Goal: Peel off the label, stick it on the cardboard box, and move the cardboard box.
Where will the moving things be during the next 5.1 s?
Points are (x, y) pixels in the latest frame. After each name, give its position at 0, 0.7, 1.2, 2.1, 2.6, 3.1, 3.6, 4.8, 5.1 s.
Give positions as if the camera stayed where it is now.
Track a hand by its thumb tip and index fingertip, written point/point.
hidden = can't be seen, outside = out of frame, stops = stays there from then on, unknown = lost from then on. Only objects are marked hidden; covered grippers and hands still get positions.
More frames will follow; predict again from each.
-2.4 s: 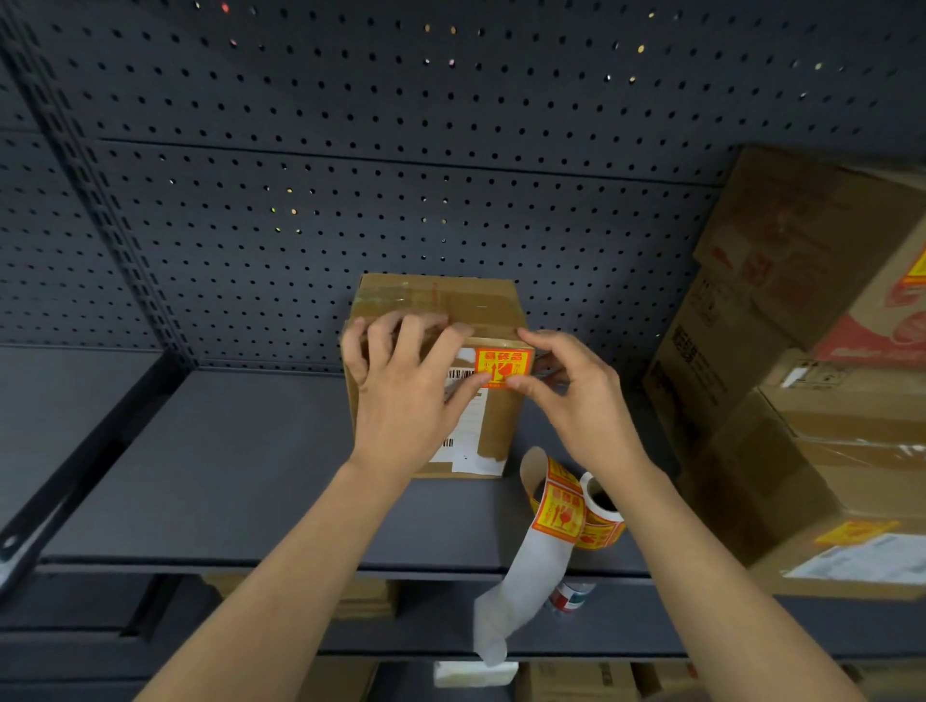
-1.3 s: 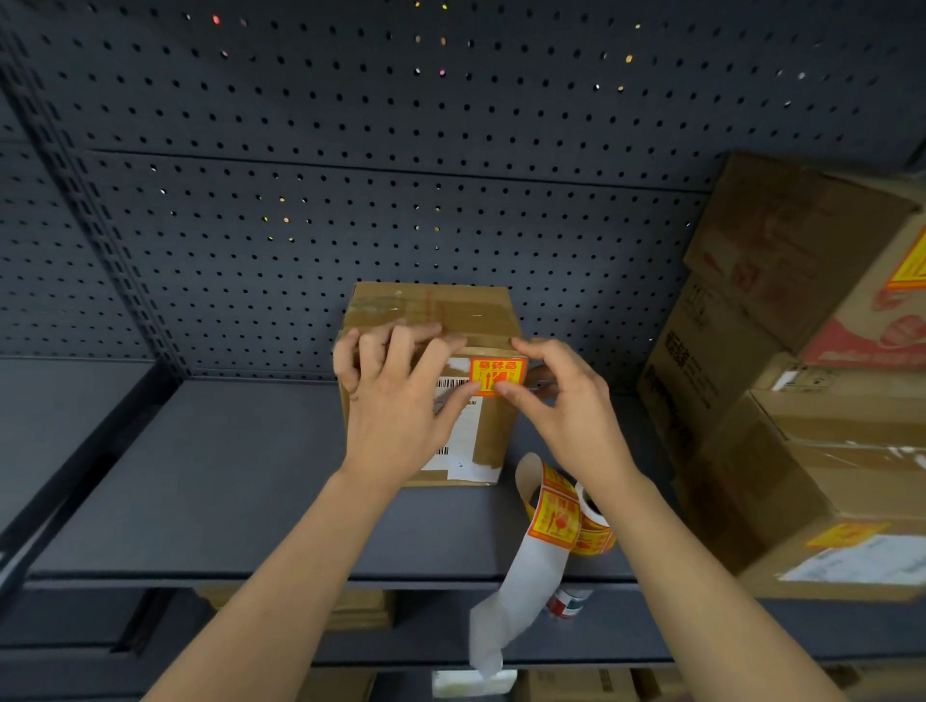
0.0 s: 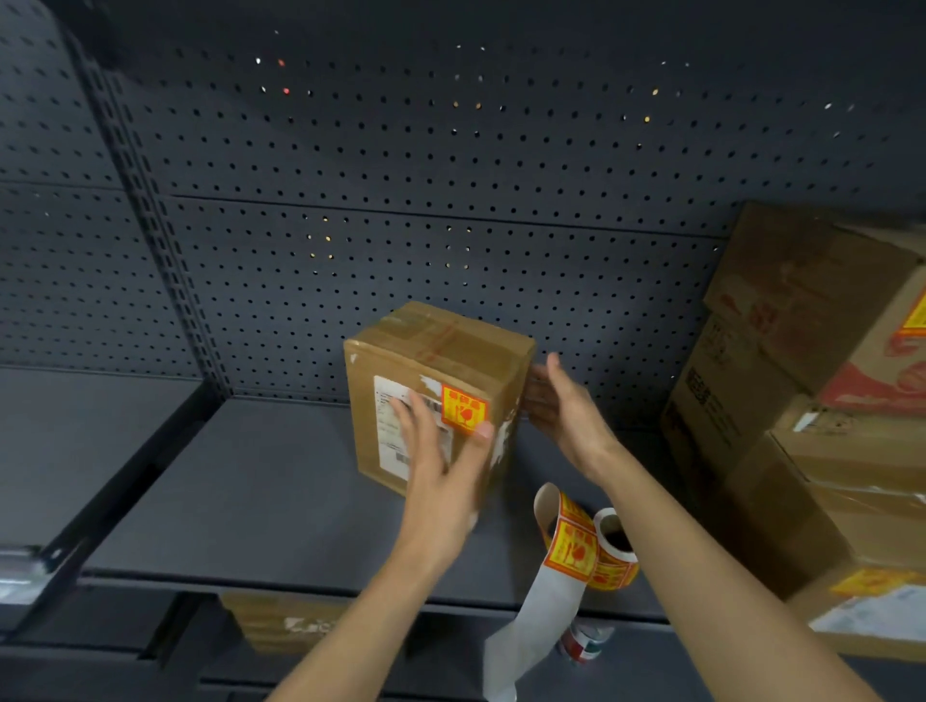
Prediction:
small taped cardboard box: (437, 398) (436, 412) (436, 407) (456, 414) stops
yellow and red fragile label: (573, 550) (573, 550) (573, 550) (573, 550) (573, 550) (567, 551) (558, 535) (608, 517) (587, 502)
label roll with white backing strip: (602, 551) (602, 551) (602, 551) (602, 551) (602, 551) (595, 557) (602, 552) (593, 567) (591, 569)
left hand: (496, 417)/(413, 377) (380, 388)/(336, 360) (429, 440)/(369, 417) (365, 371)/(390, 370) (459, 540)/(471, 546) (553, 582)/(561, 596) (559, 575)/(568, 575) (523, 584)/(534, 573) (520, 564)/(529, 558)
right hand: (548, 356)/(511, 367) (534, 376)/(516, 378) (502, 310)/(470, 343) (539, 408)/(533, 397) (580, 491)/(567, 470) (577, 567)/(571, 547) (578, 568)/(558, 541) (638, 508)/(624, 508) (615, 491)/(605, 481)

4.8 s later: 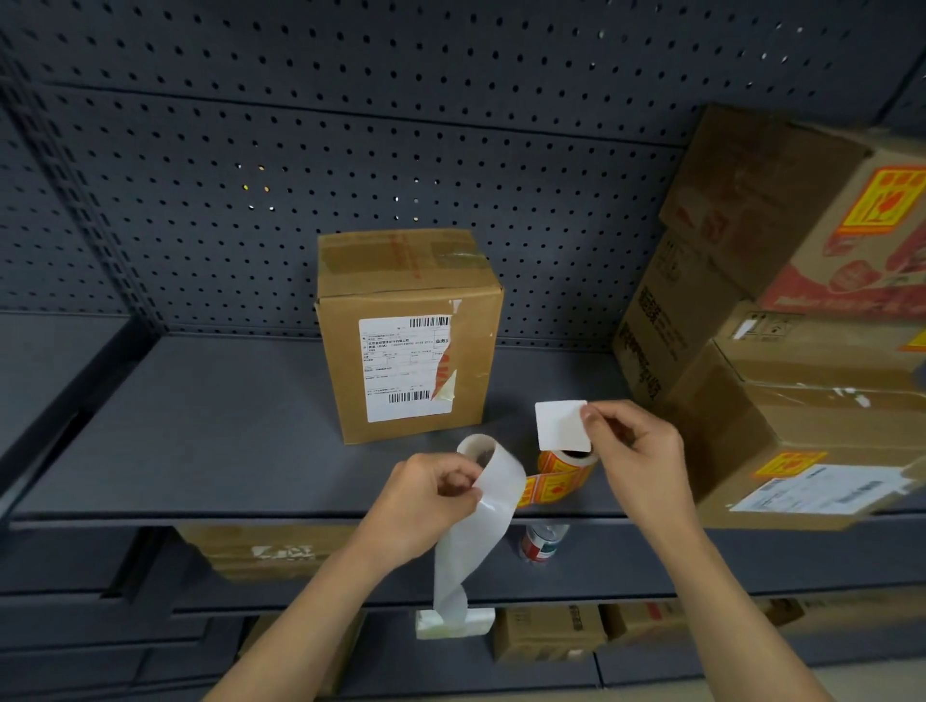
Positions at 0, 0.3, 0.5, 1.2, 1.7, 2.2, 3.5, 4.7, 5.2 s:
yellow and red fragile label: (561, 426) (540, 411) (508, 398) (480, 396) (491, 360) (493, 333) (473, 311) stops
left hand: (481, 492)/(491, 482) (478, 473)/(486, 468) (453, 429)/(468, 435) (459, 390)/(464, 379) (463, 350)/(469, 335) (429, 311)/(415, 293) (450, 303)/(414, 278) (458, 323)/(414, 279) (454, 302)/(420, 281)
right hand: (589, 417)/(576, 417) (568, 401)/(559, 391) (536, 393)/(530, 379) (473, 430)/(470, 412) (508, 360)/(502, 356) (510, 332)/(505, 337) (499, 313)/(506, 304) (485, 331)/(490, 276) (490, 304)/(489, 283)

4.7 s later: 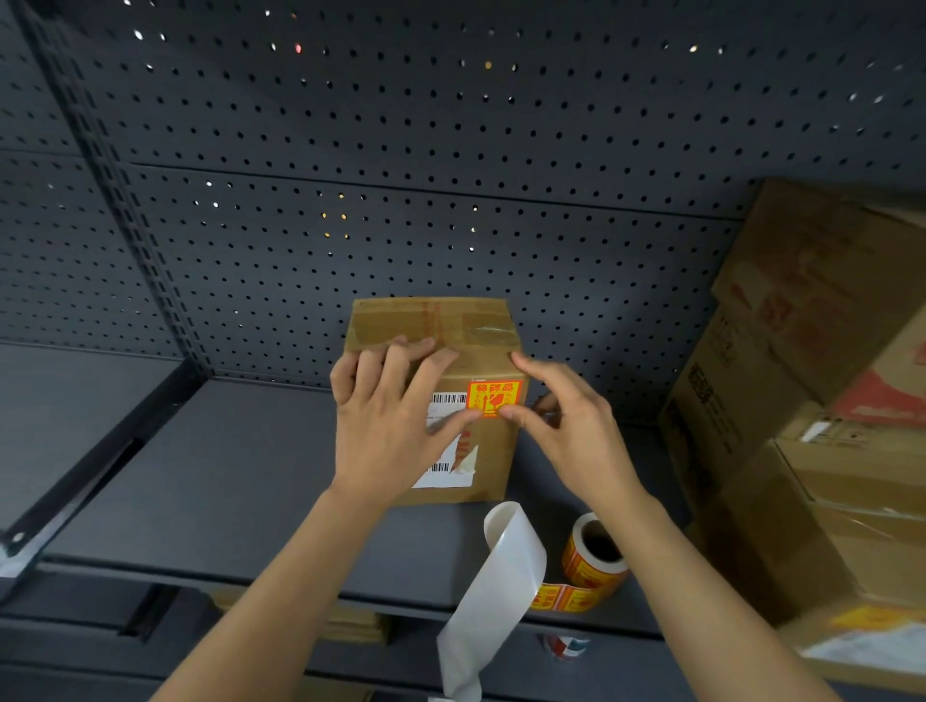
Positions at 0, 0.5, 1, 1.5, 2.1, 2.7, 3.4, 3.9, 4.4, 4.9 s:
small taped cardboard box: (435, 398) (434, 399) (434, 399) (433, 400) (435, 402) (454, 345) (807, 486) hidden hidden outside
yellow and red fragile label: (493, 397) (494, 397) (494, 397) (495, 395) (494, 394) (553, 380) outside hidden hidden hidden
left hand: (479, 401)/(437, 351) (475, 380)/(442, 354) (477, 401)/(440, 352) (471, 404)/(443, 351) (399, 441)/(376, 391) (402, 419)/(362, 342) (646, 629)/(593, 468) unknown
right hand: (507, 410)/(516, 352) (511, 386)/(514, 359) (499, 405)/(515, 357) (500, 407)/(515, 352) (484, 437)/(494, 389) (536, 418)/(558, 357) outside unknown

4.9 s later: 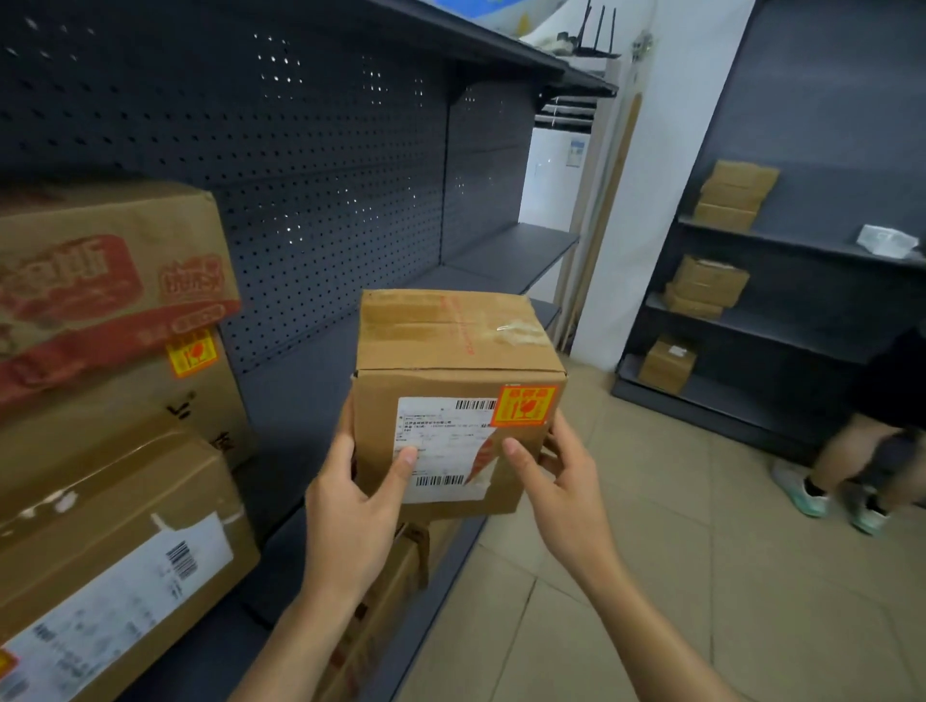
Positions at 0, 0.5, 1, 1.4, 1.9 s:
small taped cardboard box: (453, 404) (464, 347) (412, 320) (323, 323) (299, 328)
yellow and red fragile label: (524, 404) (512, 342) (449, 305) (359, 301) (335, 310)
left hand: (411, 453)/(377, 403) (440, 381)/(406, 345) (398, 352)/(355, 325) (312, 357)/(256, 342) (291, 370)/(239, 358)
right hand: (507, 437)/(511, 395) (508, 366)/(508, 334) (453, 327)/(446, 300) (364, 324)/(353, 304) (342, 332)/(334, 316)

